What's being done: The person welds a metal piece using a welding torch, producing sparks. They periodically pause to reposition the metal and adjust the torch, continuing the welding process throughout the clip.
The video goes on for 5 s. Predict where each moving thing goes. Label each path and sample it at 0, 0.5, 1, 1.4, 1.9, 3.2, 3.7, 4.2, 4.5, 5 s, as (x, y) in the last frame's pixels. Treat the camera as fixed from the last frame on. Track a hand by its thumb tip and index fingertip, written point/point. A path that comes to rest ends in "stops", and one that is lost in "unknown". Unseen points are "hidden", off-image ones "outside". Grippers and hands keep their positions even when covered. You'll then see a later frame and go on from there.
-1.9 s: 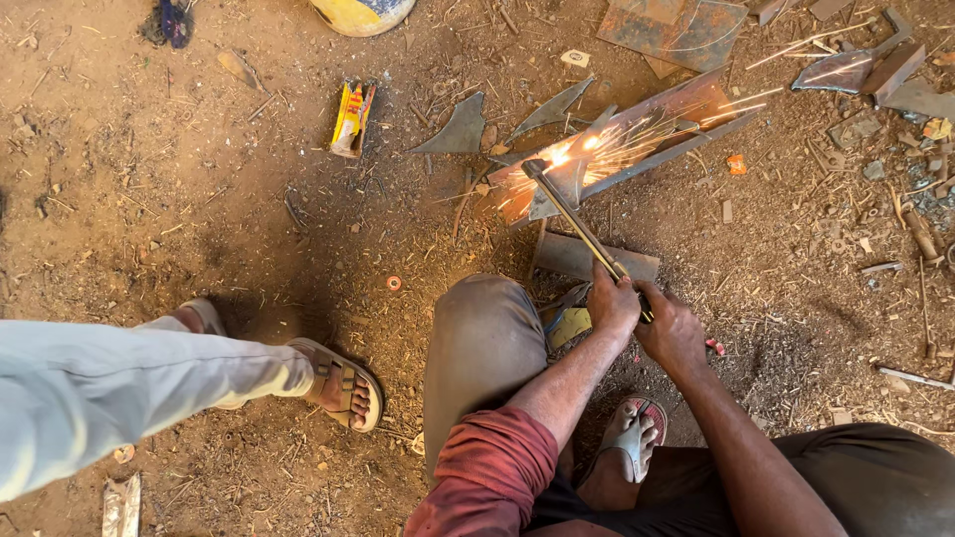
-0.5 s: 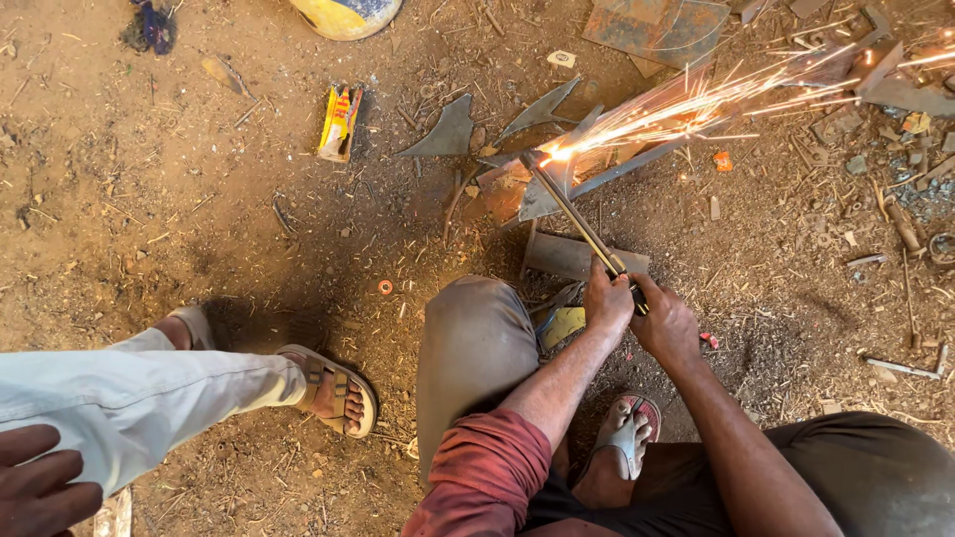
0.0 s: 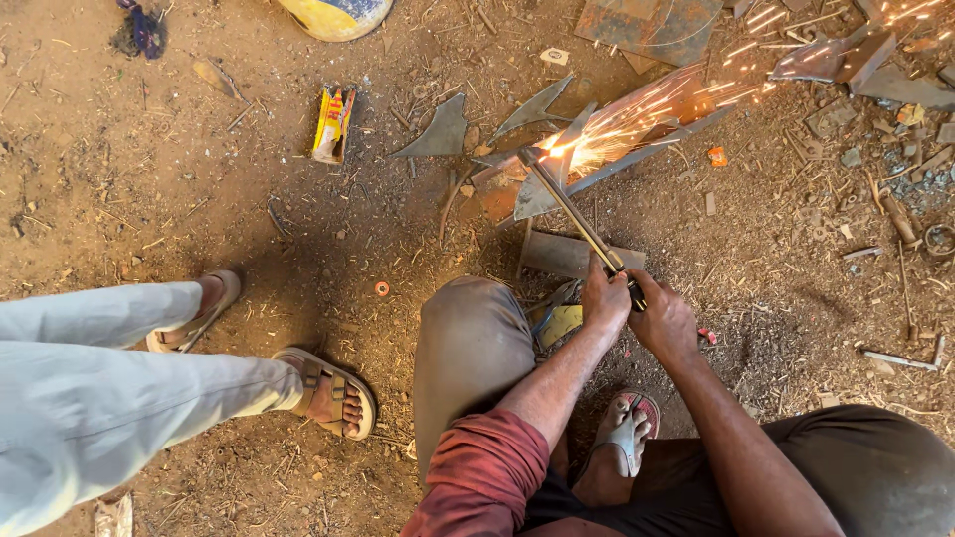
brass gas cutting torch: (585, 230) (587, 226) (588, 224) (589, 225) (591, 222) (596, 220) (597, 217) (624, 192) (655, 196) (668, 193)
left hand: (623, 276)/(590, 251) (625, 275)/(592, 246) (628, 274)/(595, 242) (627, 278)/(594, 247) (632, 276)/(597, 244) (636, 278)/(604, 240) (638, 277)/(605, 240) (667, 237)/(662, 190) (433, 255)/(430, 255) (533, 332)/(512, 304)
right hand: (635, 294)/(635, 272) (635, 294)/(636, 270) (634, 296)/(636, 270) (636, 292)/(638, 269) (637, 292)/(640, 268) (640, 292)/(644, 267) (642, 291)/(646, 267) (647, 274)/(654, 261) (647, 285)/(662, 259) (660, 292)/(673, 266)

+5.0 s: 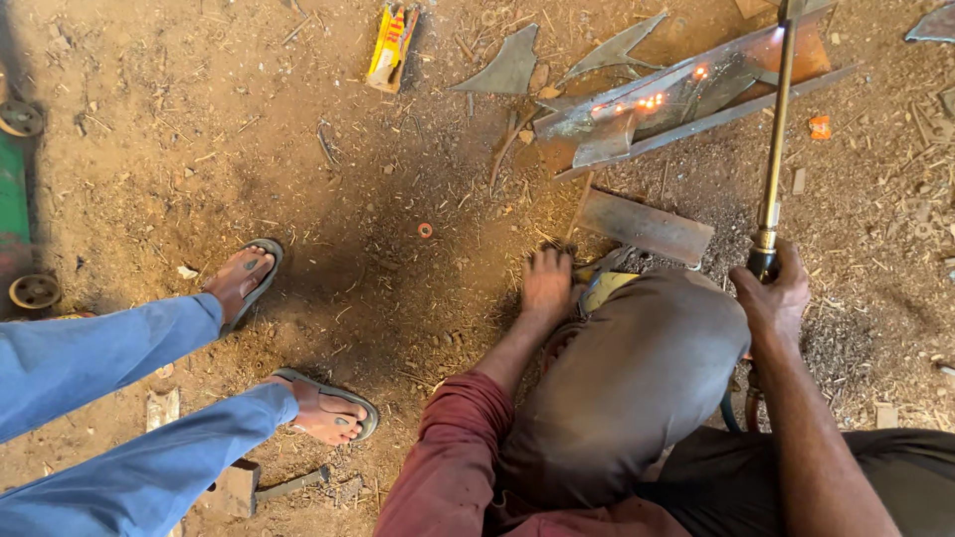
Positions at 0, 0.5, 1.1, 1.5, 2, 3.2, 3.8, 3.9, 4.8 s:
brass gas cutting torch: (774, 161) (758, 159) (757, 158) (748, 161) (760, 158) (758, 163) (761, 165) (761, 162) (752, 162)
blue-handled pliers: hidden (584, 256) (527, 164) (550, 153) (561, 184) (606, 173) (583, 213) (562, 187) (554, 139)
curved triangular steel plate: (604, 143) (604, 143) (604, 143) (605, 131) (608, 159) (619, 119) (623, 119) (623, 119) (614, 126)
left hand: (581, 295)/(563, 263) (575, 285)/(582, 276) (510, 193)/(507, 188) (526, 173)/(524, 171) (556, 206)/(552, 199) (610, 197)/(597, 194) (583, 238)/(583, 240) (559, 219)/(564, 213) (537, 171)/(538, 146)
right hand: (737, 276)/(760, 247) (732, 276)/(760, 246) (735, 276)/(764, 247) (734, 279)/(759, 250) (740, 279)/(767, 247) (738, 284)/(763, 257) (728, 283)/(751, 260) stops

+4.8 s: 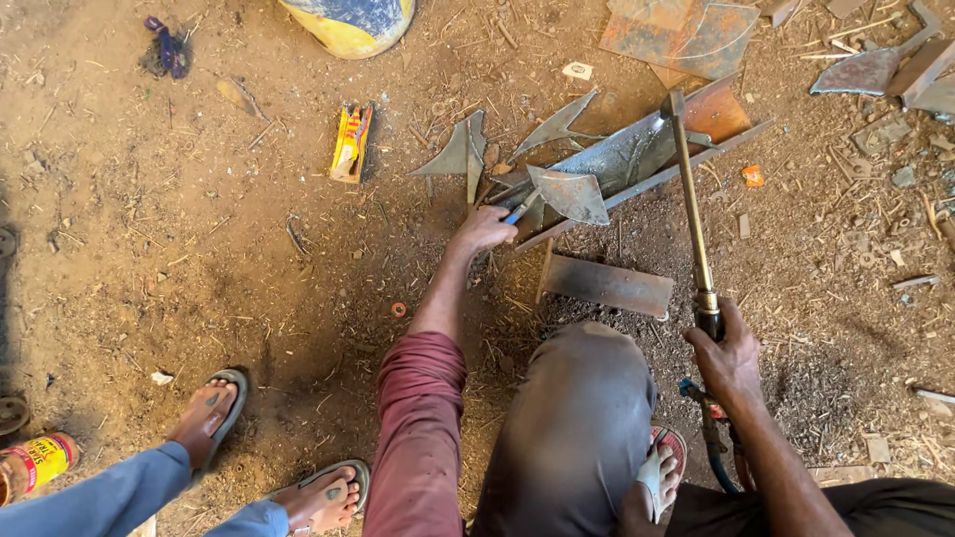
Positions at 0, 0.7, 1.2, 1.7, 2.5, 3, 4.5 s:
brass gas cutting torch: (694, 221) (689, 221) (697, 222) (704, 222) (718, 223) (722, 225) (712, 229)
blue-handled pliers: (519, 210) (517, 236) (507, 246) (523, 276) (580, 267) (577, 256) (587, 260)
left hand: (507, 240)/(506, 217) (511, 261)/(507, 259) (500, 280)/(502, 272) (525, 302)/(526, 297) (585, 282)/(575, 286) (581, 270)/(572, 263) (590, 274)/(585, 273)

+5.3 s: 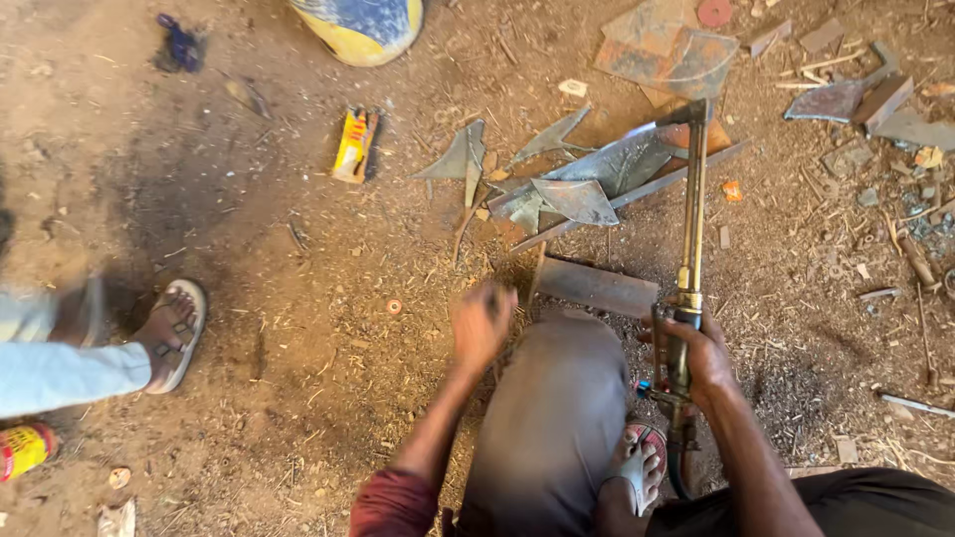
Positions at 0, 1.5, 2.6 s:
brass gas cutting torch: (694, 231) (656, 258) (655, 256)
left hand: (510, 293)/(503, 305) (675, 309)/(649, 259) (681, 304)/(648, 263)
right hand: (668, 326)/(672, 304) (655, 341)/(668, 318) (655, 339)/(667, 318)

